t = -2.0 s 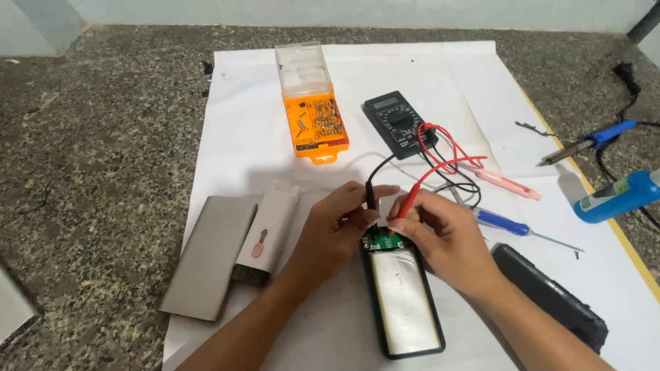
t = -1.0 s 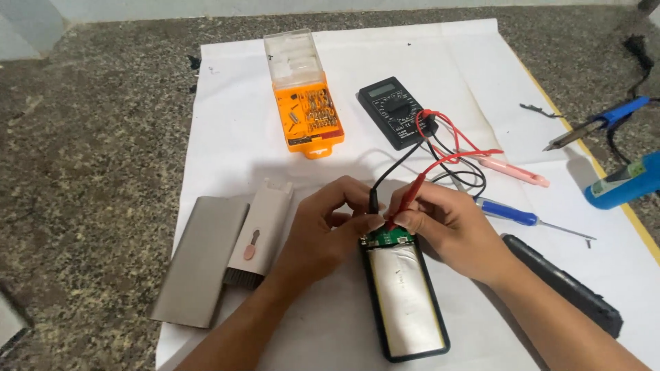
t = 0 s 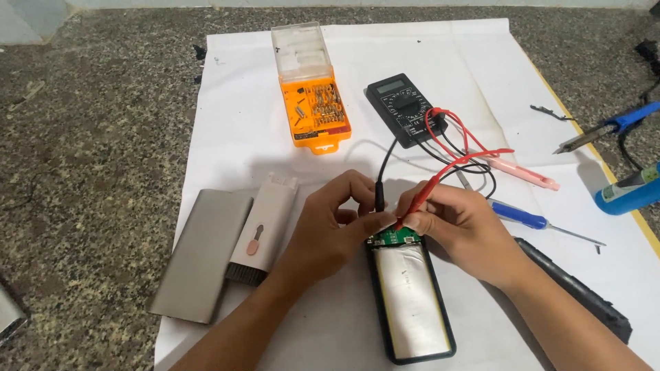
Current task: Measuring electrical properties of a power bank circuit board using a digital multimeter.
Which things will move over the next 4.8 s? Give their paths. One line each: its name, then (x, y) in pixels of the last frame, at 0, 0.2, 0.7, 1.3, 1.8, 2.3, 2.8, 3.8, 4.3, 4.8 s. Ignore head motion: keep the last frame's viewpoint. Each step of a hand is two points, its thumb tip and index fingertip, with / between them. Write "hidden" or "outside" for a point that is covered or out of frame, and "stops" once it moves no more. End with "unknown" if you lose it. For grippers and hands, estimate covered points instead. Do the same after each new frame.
left hand: (387, 216)/(377, 215) (391, 209)/(384, 210) (391, 214)/(378, 217) (391, 216)/(372, 215) (392, 221)/(376, 219) (393, 221)/(377, 219) (395, 221)/(363, 219) (391, 222)/(375, 220) (389, 221)/(378, 222) (395, 228)/(381, 224)
right hand: (400, 217)/(390, 216) (403, 218)/(392, 217) (404, 217)/(393, 214) (404, 218)/(395, 215) (405, 215)/(393, 213) (406, 218)/(393, 213) (405, 211)/(402, 223) (403, 215)/(394, 216) stops

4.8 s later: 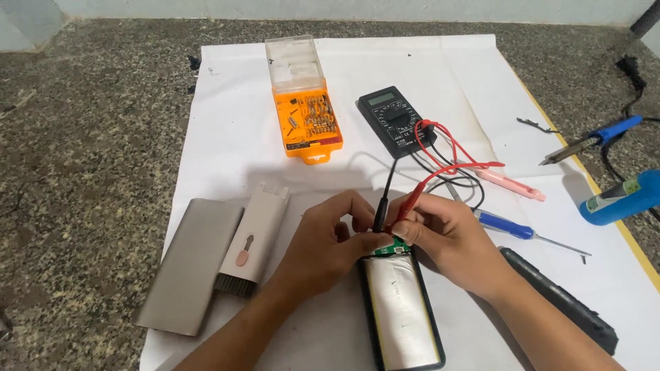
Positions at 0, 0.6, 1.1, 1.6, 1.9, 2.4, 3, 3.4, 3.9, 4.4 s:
black multimeter probe: (381, 216) (383, 219) (383, 221) (381, 214) (364, 192) (370, 193) (367, 192) (368, 194) (372, 199) (373, 200)
left hand: (384, 238)/(371, 234) (386, 240)/(371, 233) (385, 241)/(372, 233) (382, 232)/(373, 229) (375, 214)/(368, 214) (374, 215)/(379, 209) (374, 214)/(377, 209) (373, 214)/(378, 212) (377, 221)/(378, 220) (378, 222)/(377, 221)
right hand: (395, 226)/(383, 223) (395, 226)/(382, 220) (394, 227)/(383, 225) (398, 218)/(385, 216) (398, 215)/(388, 214) (399, 216)/(403, 225) (397, 219)/(404, 232) (396, 219)/(396, 229) stops

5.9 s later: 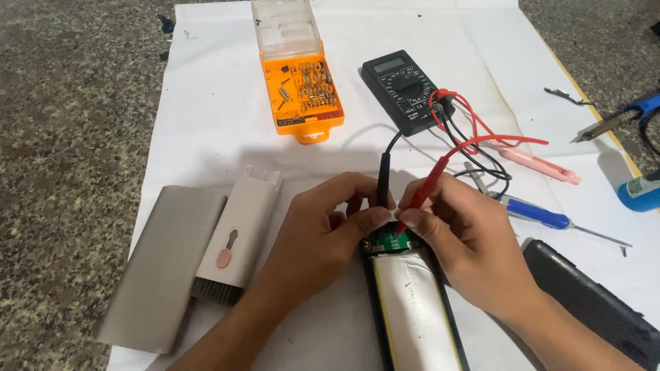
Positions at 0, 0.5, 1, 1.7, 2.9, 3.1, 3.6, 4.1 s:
black multimeter probe: (383, 185) (381, 185) (383, 185) (383, 195) (391, 195) (394, 195) (392, 192) (386, 190)
left hand: (386, 213)/(388, 208) (383, 213)/(387, 209) (384, 213)/(386, 209) (391, 225)/(381, 219) (394, 225)/(373, 224) (394, 225)/(377, 226) (393, 226)/(379, 222) (393, 222)/(379, 218)

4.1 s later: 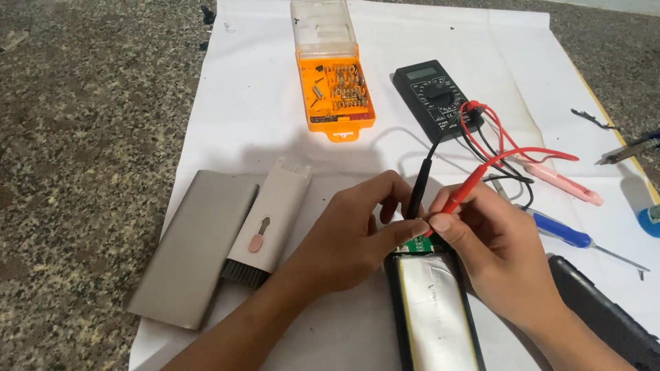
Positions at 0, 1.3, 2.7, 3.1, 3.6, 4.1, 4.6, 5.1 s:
black multimeter probe: (418, 192) (413, 196) (414, 197) (421, 200) (418, 199) (421, 201) (423, 208) (425, 212)
left hand: (422, 223)/(409, 218) (429, 223)/(398, 221) (431, 224)/(403, 222) (426, 228)/(407, 227) (425, 230)/(408, 225) (424, 236)/(405, 225) (425, 241)/(407, 229) (426, 244)/(407, 232)

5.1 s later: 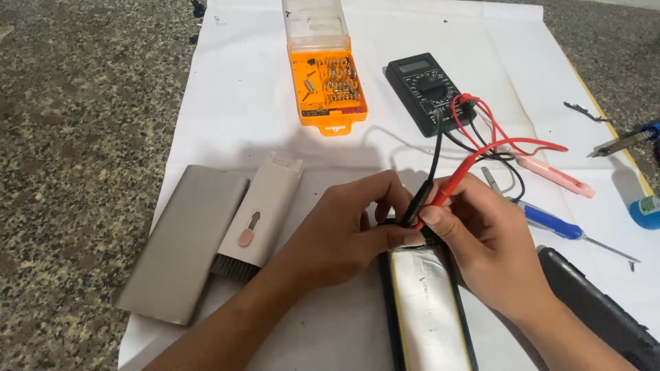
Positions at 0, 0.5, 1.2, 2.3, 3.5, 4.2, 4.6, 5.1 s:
left hand: (417, 237)/(398, 225) (418, 237)/(399, 225) (410, 230)/(411, 232) (417, 218)/(407, 204) (419, 219)/(405, 216) (426, 224)/(389, 219) (423, 224)/(396, 218) (423, 224)/(401, 222)

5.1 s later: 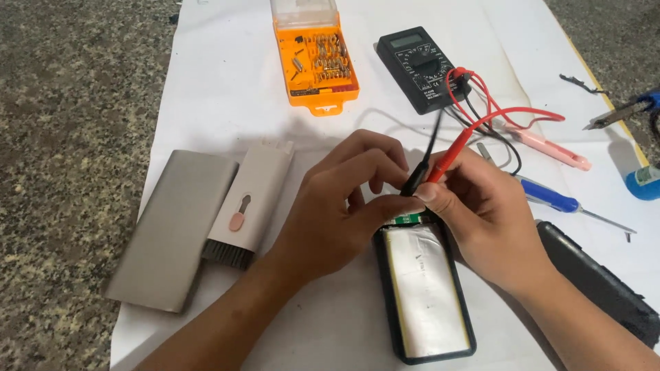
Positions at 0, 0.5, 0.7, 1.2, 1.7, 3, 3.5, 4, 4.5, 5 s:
left hand: (419, 199)/(396, 198) (413, 197)/(407, 193) (421, 204)/(382, 201) (417, 204)/(383, 204) (415, 202)/(396, 204) (415, 208)/(381, 202) (414, 206)/(380, 199) (406, 203)/(383, 202) (403, 200)/(387, 202) (405, 200)/(389, 202)

